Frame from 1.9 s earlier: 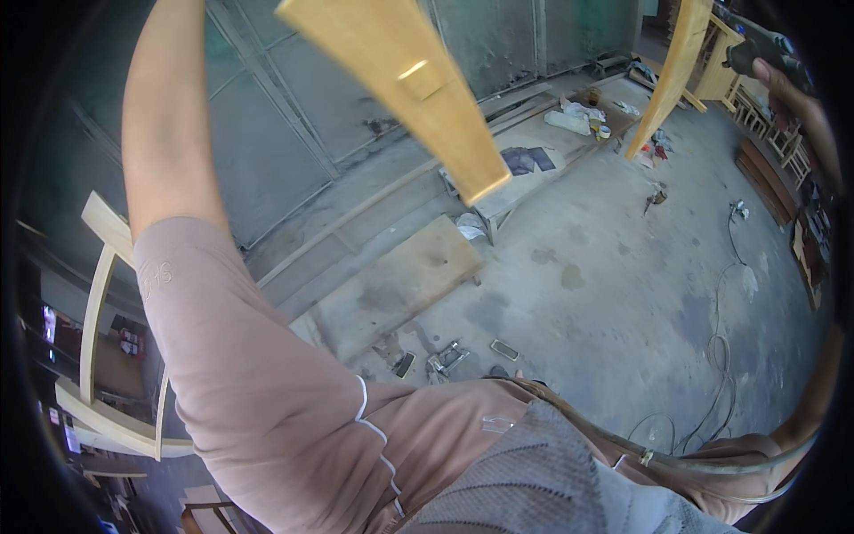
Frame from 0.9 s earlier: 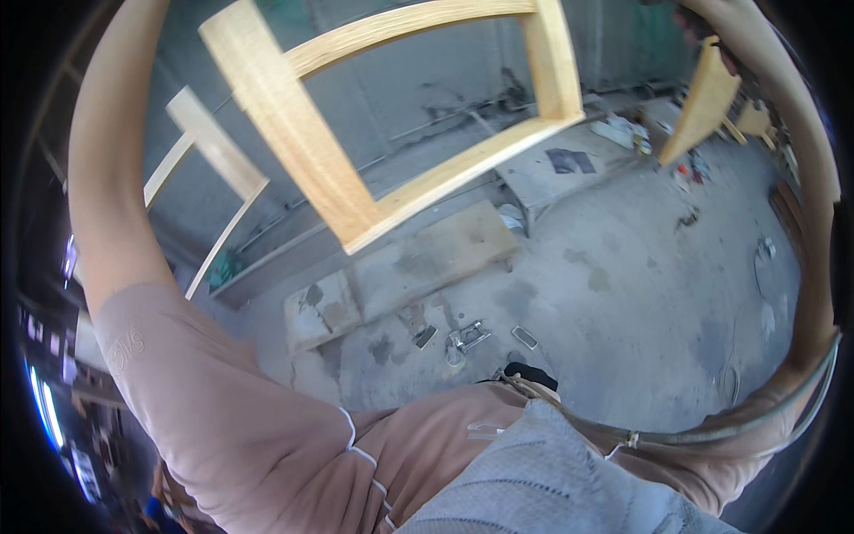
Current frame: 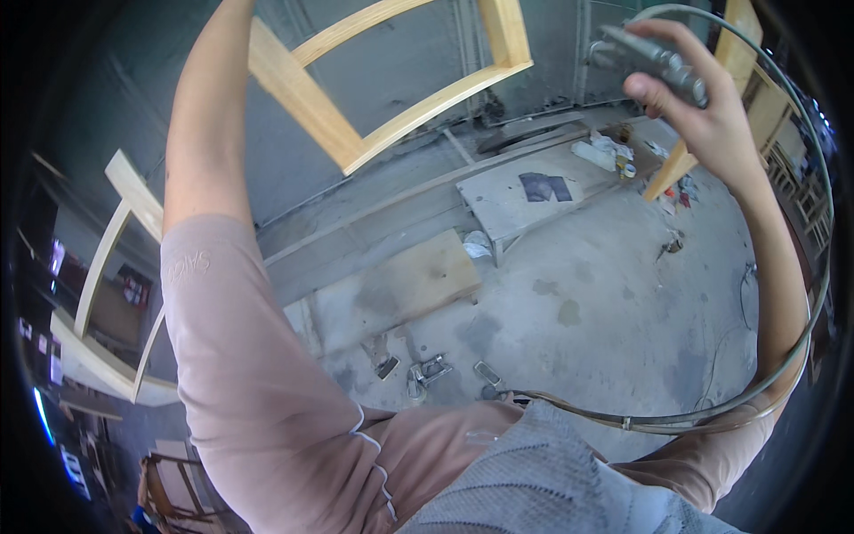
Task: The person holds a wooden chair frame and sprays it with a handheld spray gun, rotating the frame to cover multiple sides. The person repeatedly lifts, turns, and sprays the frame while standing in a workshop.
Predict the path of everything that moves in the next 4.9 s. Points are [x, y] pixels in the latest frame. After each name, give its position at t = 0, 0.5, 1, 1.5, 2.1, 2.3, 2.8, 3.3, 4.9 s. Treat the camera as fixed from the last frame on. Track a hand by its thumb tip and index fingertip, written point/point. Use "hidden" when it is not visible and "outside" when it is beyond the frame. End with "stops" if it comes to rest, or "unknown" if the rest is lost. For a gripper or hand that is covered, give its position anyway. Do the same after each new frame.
metal spray gun with hose: [650, 61] [488, 76] [646, 332] [761, 331] [526, 329] [396, 320] [281, 108] [542, 311] [471, 467]
yellowish wooden chair frame: [394, 73] [361, 98] [421, 121] [435, 110] [490, 104] [490, 112] [456, 123] [462, 102] hidden
right hand: [626, 77]/[626, 18] [476, 96]/[496, 50] [651, 353]/[659, 291] [759, 313]/[797, 236] [527, 354]/[530, 303] [414, 343]/[396, 310] [301, 109]/[264, 87] [535, 342]/[546, 293] [474, 478]/[480, 465]

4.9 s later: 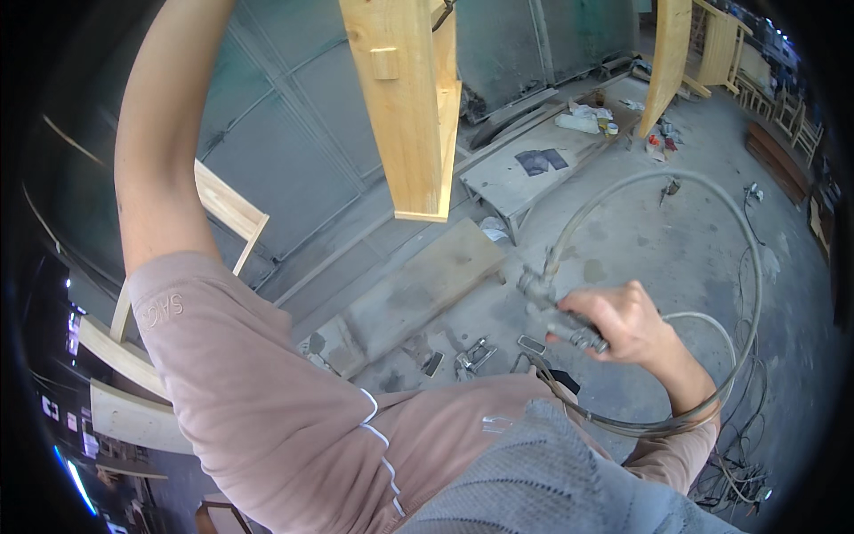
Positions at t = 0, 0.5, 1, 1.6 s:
metal spray gun with hose: [560, 314] [541, 138] [469, 170] [649, 188]
yellowish wooden chair frame: hidden hidden [424, 61] [463, 60]
right hand: [567, 333]/[569, 299] [559, 156]/[556, 118] [478, 175]/[463, 154] [657, 198]/[662, 167]

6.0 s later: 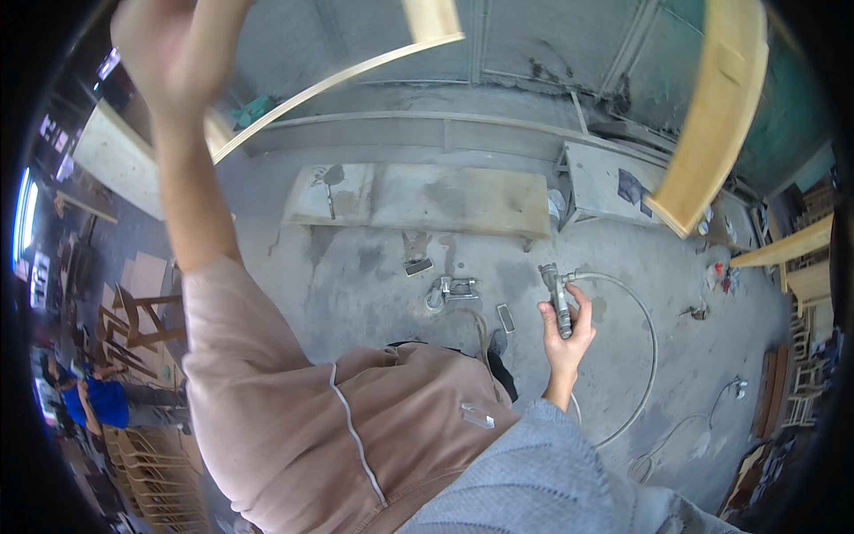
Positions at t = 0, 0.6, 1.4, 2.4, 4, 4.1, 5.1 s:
metal spray gun with hose: [558, 299] [472, 296] [293, 64] outside hidden hidden [413, 34]
pale wooden chair frame: [314, 47] [289, 62] [215, 216] [223, 165] [257, 101] [256, 88] [265, 66]
right hand: [542, 304]/[572, 287] [455, 306]/[473, 263] [315, 89]/[275, 51] [299, 13]/outside unknown

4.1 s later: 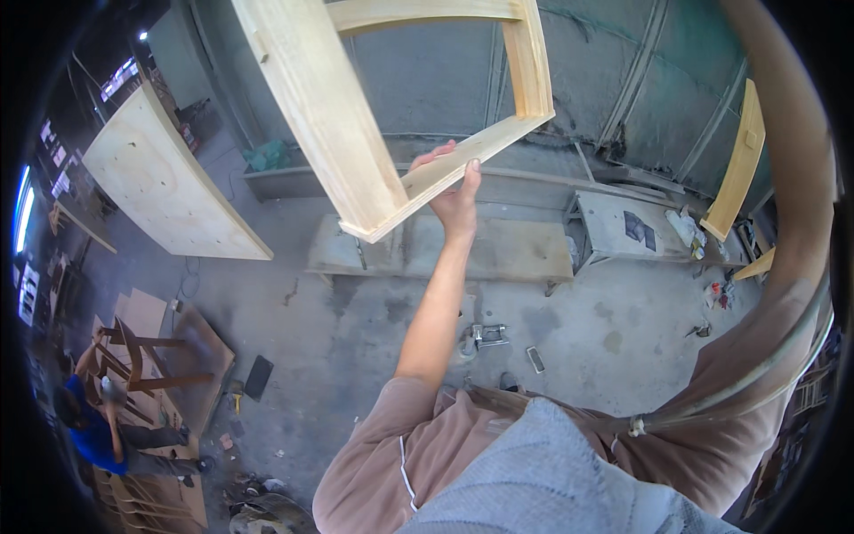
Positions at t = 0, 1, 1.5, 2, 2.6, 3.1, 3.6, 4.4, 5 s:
metal spray gun with hose: hidden [604, 100] [577, 129] [582, 127] [530, 67] [583, 16] [565, 43] [524, 104] [480, 101]
pale wooden chair frame: [407, 100] [416, 81] [434, 83] [456, 102] [469, 124] [472, 109] [471, 93] [478, 66] [446, 56]
left hand: [477, 164]/[434, 153] [458, 155]/[427, 144] [449, 162]/[423, 151] [446, 170]/[427, 154] [404, 182]/[407, 167] [415, 174]/[419, 161] [416, 171]/[419, 158] [481, 154]/[458, 142] [504, 140]/[471, 126]
right hand: outside [580, 93]/[605, 93] [555, 133]/[588, 130] [568, 148]/[601, 105] [508, 104]/[528, 50] [528, 14]/outside outside [534, 153]/[503, 73] [494, 152]/[447, 56]

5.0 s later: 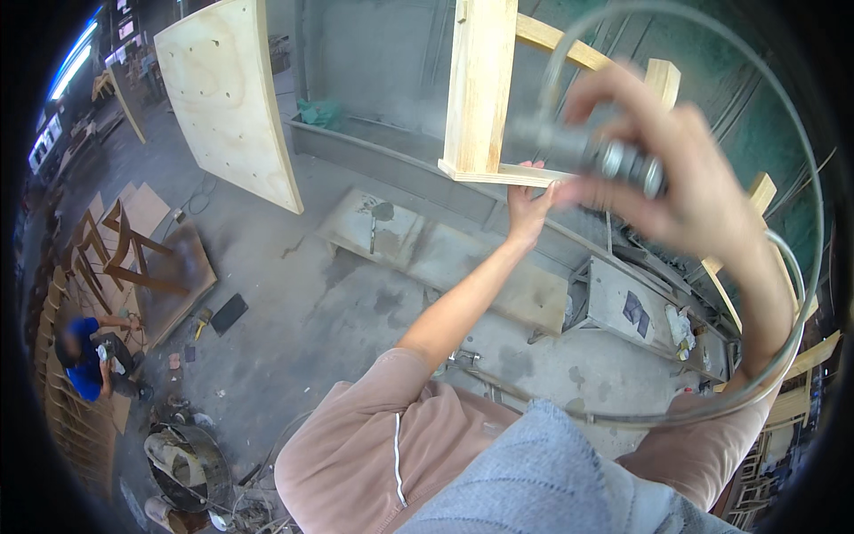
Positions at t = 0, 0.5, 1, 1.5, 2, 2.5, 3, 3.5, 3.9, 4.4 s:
metal spray gun with hose: [587, 150] [716, 111] hidden [656, 416] [702, 508] hidden hidden [695, 429] [766, 397] [786, 322]
pale wooden chair frame: [534, 93] [548, 110] [602, 144] [616, 162] [639, 181] [644, 178] [629, 165] [619, 163] [597, 146] [564, 115]
left hand: [556, 188]/[530, 164] [575, 192]/[552, 168] [567, 167]/[601, 174] [574, 188]/[606, 190] [589, 224]/[616, 217] [596, 248]/[619, 228] [605, 252]/[616, 226] [605, 253]/[610, 220] [610, 253]/[610, 215] [608, 240]/[598, 197]

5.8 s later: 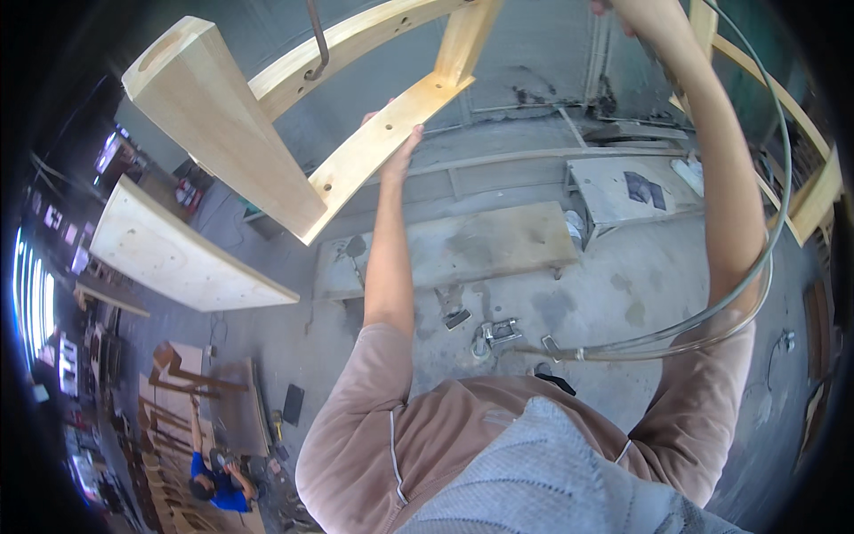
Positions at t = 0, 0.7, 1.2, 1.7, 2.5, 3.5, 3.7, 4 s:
metal spray gun with hose: hidden [591, 129] [493, 255] [432, 317] [436, 177] [468, 436] [497, 441] hidden
pale wooden chair frame: [294, 113] [283, 149] [342, 143] [380, 125] [401, 97] [414, 95] [437, 94] [470, 107]
left hand: [423, 127]/[383, 111] [422, 163]/[383, 141] [437, 188]/[401, 158] [455, 201]/[425, 163] [473, 175]/[443, 129] [461, 137]/[436, 116] [452, 136]/[430, 118] [451, 149]/[415, 124]
right hand: outside [559, 130]/[598, 129] [472, 294]/[516, 236] [445, 313]/[442, 297] [456, 293]/[443, 253] [469, 434]/[484, 462] [492, 449]/[525, 457] unknown

